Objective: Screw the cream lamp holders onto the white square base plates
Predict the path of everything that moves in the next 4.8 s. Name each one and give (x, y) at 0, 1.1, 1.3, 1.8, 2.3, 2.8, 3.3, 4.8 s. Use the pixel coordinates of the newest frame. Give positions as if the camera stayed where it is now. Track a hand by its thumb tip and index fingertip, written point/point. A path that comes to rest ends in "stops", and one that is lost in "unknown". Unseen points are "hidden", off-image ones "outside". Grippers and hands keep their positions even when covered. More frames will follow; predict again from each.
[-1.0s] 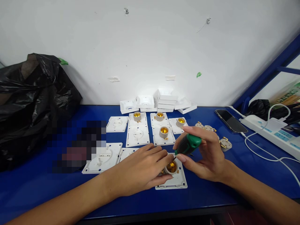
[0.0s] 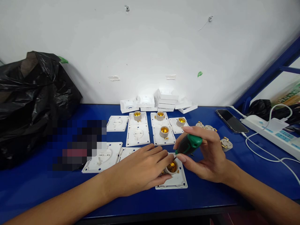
left hand: (175, 175)/(166, 171) (174, 174)/(166, 171) (174, 174)/(166, 172) (174, 175)/(166, 171) (171, 175)/(165, 170) (172, 174)/(165, 170) (171, 175)/(165, 170) (169, 176)/(169, 167)
right hand: (178, 158)/(185, 129) (177, 158)/(184, 128) (178, 158)/(184, 130) (178, 158)/(181, 129) (178, 158)/(182, 129) (178, 159)/(181, 131) (178, 160)/(180, 132) (177, 163)/(180, 136)

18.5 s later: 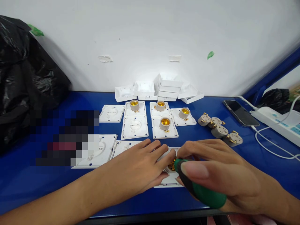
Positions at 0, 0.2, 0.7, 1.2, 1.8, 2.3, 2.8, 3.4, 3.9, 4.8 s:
green and black screwdriver: (196, 182) (195, 182) (198, 185) (198, 183) (198, 183) (195, 174) (198, 169) (198, 145) (203, 148) (194, 138)
right hand: (189, 180)/(185, 173) (188, 183)/(184, 176) (189, 179)/(180, 177) (196, 176)/(185, 173) (195, 177)/(182, 170) (188, 172)/(175, 166) (187, 168)/(176, 153) (185, 154)/(216, 128) (187, 160)/(221, 126) (180, 152)/(207, 117)

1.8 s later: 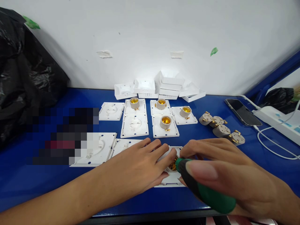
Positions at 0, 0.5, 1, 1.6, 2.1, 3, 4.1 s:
green and black screwdriver: (201, 184) (198, 176) (202, 170) (202, 145) (208, 148) (197, 137) (192, 150)
right hand: (197, 178)/(184, 171) (190, 173)/(177, 166) (189, 168)/(180, 153) (187, 154)/(224, 127) (190, 160)/(231, 125) (182, 152)/(213, 116) (176, 162)/(210, 131)

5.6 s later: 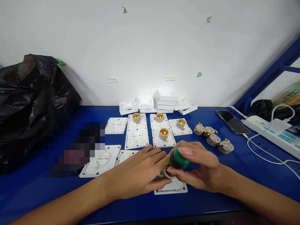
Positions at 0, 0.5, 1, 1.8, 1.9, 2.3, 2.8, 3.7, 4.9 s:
green and black screwdriver: (178, 159) (178, 152) (178, 154) (178, 157) (178, 157) (176, 157) (174, 158) (173, 160) (170, 166)
left hand: (172, 180)/(165, 176) (171, 180)/(165, 175) (171, 180)/(166, 174) (169, 179)/(165, 175) (169, 179)/(164, 176) (171, 179)/(164, 178) (172, 179)/(165, 176) (171, 179)/(167, 172) (171, 180)/(167, 170)
right hand: (173, 169)/(181, 150) (174, 166)/(183, 143) (174, 168)/(183, 147) (174, 170)/(182, 149) (173, 170)/(181, 150) (174, 169)/(176, 151) (174, 170)/(174, 149) (172, 170)/(169, 150) (174, 171)/(166, 158)

